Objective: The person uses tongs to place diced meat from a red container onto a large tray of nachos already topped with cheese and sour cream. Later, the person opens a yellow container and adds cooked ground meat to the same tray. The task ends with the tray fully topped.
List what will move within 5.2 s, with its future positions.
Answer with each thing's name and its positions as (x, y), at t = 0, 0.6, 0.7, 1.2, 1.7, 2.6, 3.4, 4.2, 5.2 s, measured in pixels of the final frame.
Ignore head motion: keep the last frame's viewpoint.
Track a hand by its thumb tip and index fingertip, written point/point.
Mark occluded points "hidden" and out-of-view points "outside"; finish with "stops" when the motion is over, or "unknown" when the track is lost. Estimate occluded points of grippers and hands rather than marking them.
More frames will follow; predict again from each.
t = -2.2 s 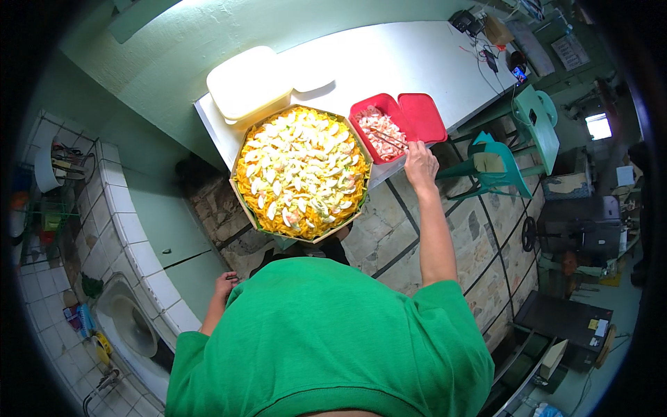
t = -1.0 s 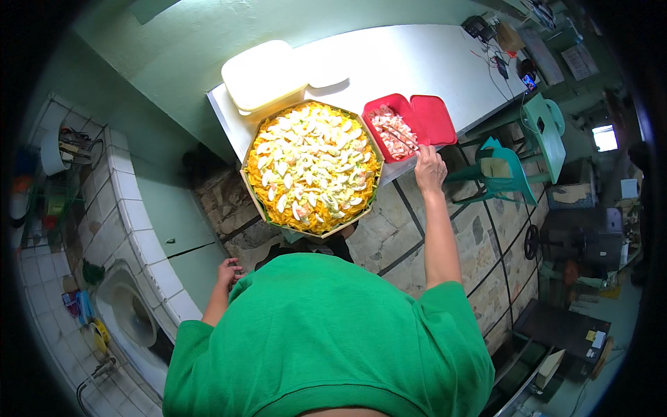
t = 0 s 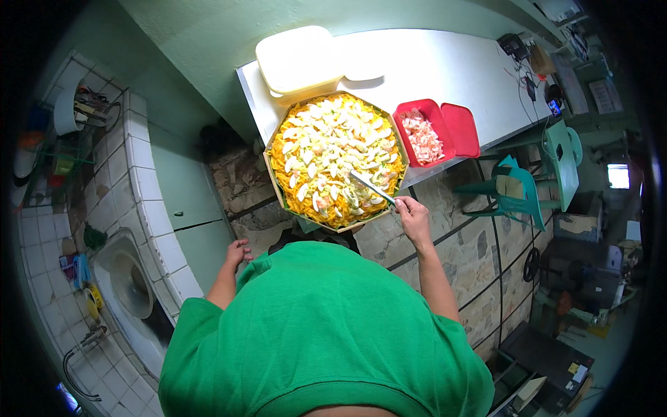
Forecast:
metal tongs: (373, 188) (439, 141) (434, 133) (425, 137) (385, 165) (446, 134) (433, 129) (451, 149) (447, 131)
right hand: (398, 200)/(396, 201) (451, 156)/(453, 155) (447, 147)/(449, 147) (448, 154)/(448, 151) (410, 178)/(409, 176) (460, 148)/(460, 147) (450, 145)/(450, 146) (464, 168)/(464, 167) (458, 153)/(459, 150)

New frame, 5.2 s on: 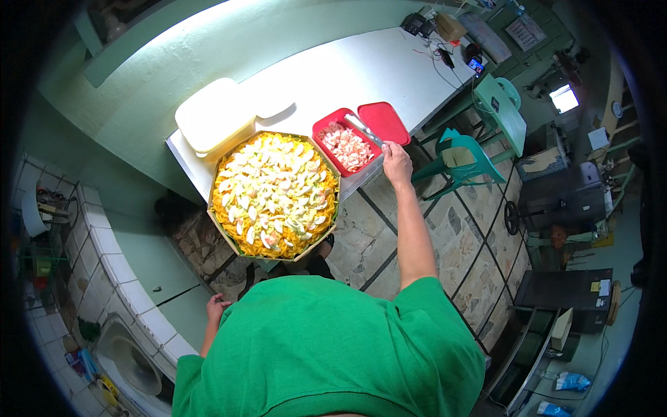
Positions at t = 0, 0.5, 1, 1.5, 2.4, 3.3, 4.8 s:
metal tongs: (366, 131) (363, 138) (349, 129) (357, 128) (312, 143) (285, 207) (279, 209)
left hand: (219, 304)/(220, 291) (219, 302)/(218, 289) (221, 309)/(220, 296) (222, 310)/(221, 298) (225, 318)/(224, 306) (226, 316)/(226, 304) (225, 313)/(225, 300)
right hand: (384, 147)/(384, 144) (381, 144)/(383, 146) (363, 131)/(368, 134) (372, 133)/(375, 137) (322, 145)/(323, 144) (314, 204)/(312, 201) (305, 209)/(306, 206)

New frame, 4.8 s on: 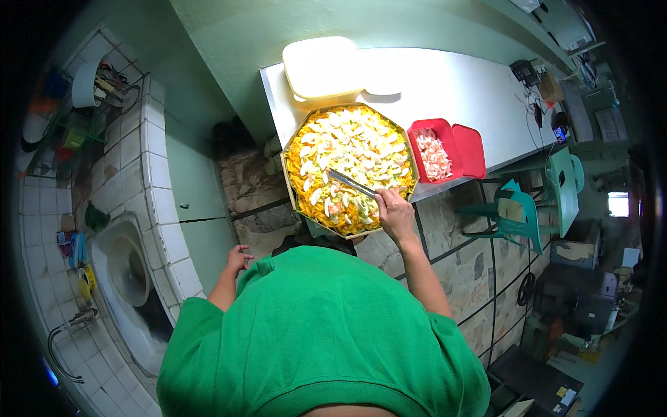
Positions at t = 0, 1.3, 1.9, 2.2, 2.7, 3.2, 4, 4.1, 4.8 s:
metal tongs: (353, 183) (445, 162) (443, 174) (415, 165) (432, 166) (423, 181) (447, 171) (448, 171) (404, 196)
right hand: (378, 195)/(379, 193) (459, 173)/(460, 178) (462, 196)/(460, 194) (436, 182)/(435, 180) (451, 181)/(450, 180) (442, 197)/(440, 197) (463, 182)/(463, 185) (464, 181)/(464, 185) (432, 211)/(429, 210)

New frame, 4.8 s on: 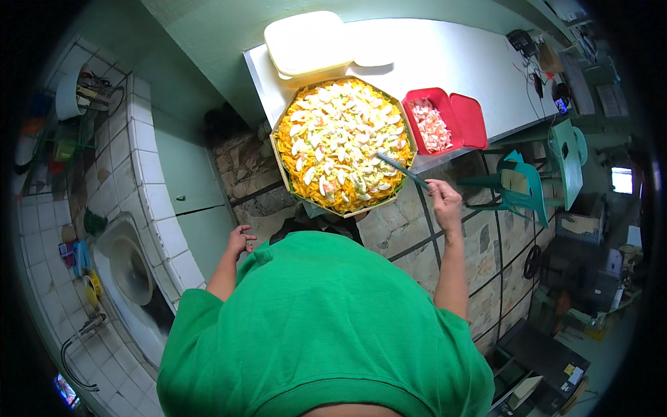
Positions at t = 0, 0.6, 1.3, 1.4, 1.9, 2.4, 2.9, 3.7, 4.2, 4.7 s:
metal tongs: (402, 170) (392, 186) (460, 145) (462, 144) (462, 142) (448, 140) (345, 182) (390, 171) (461, 131) (438, 124)
left hand: (243, 239)/(249, 225) (243, 236)/(248, 225) (240, 240)/(245, 229) (240, 241)/(245, 231) (240, 238)/(245, 226) (243, 243)/(248, 234) (244, 237)/(249, 226) (245, 235)/(250, 225) (251, 235)/(253, 223) (245, 261)/(246, 249)
right hand: (433, 184)/(430, 183) (427, 195)/(424, 192) (476, 151)/(478, 153) (475, 149)/(477, 152) (479, 145)/(481, 146) (472, 157)/(470, 153) (373, 191)/(372, 183) (421, 192)/(421, 186) (476, 156)/(471, 154) (455, 136)/(456, 134)

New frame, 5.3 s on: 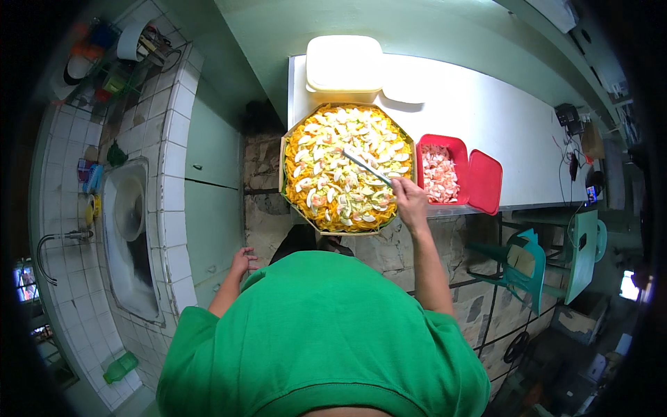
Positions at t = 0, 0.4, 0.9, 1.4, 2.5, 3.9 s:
metal tongs: (368, 168) (360, 154) (355, 145) (355, 160) (501, 193) (430, 191)
red container lid: (485, 182) (485, 182) (485, 182) (485, 182) (483, 181) (444, 168)
left hand: (246, 258)/(252, 248) (249, 267)/(254, 257) (248, 263)/(254, 252) (249, 257)/(254, 246) (229, 261)/(235, 250) (281, 118)/(277, 97)
right hand: (397, 181)/(396, 181) (384, 166)/(385, 167) (379, 157)/(380, 158) (376, 174)/(378, 173) (492, 207)/(494, 214) (440, 203)/(441, 188)

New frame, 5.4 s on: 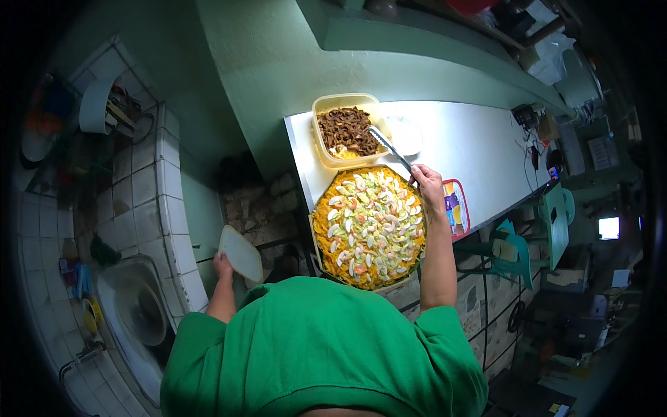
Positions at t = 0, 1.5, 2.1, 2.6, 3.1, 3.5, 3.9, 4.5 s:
metal tongs: (393, 150) (396, 162) (394, 233) (396, 239) (406, 233) (403, 231) (385, 158) (386, 152)
translucent pale yellow container lid: (241, 253) (245, 276) (245, 264) (243, 269) (243, 270) (243, 268) (243, 266) (234, 222)
left hand: (221, 250)/(221, 250) (226, 277)/(226, 277) (227, 265)/(227, 263) (225, 268)/(224, 266) (224, 269)/(224, 268) (224, 268)/(224, 267) (225, 266)/(225, 267) (205, 241)/(207, 239)
right hand: (414, 167)/(407, 168) (422, 182)/(421, 178) (411, 254)/(414, 245) (418, 255)/(416, 252) (424, 250)/(423, 247) (421, 247)/(421, 244) (406, 171)/(407, 171) (412, 160)/(410, 161)

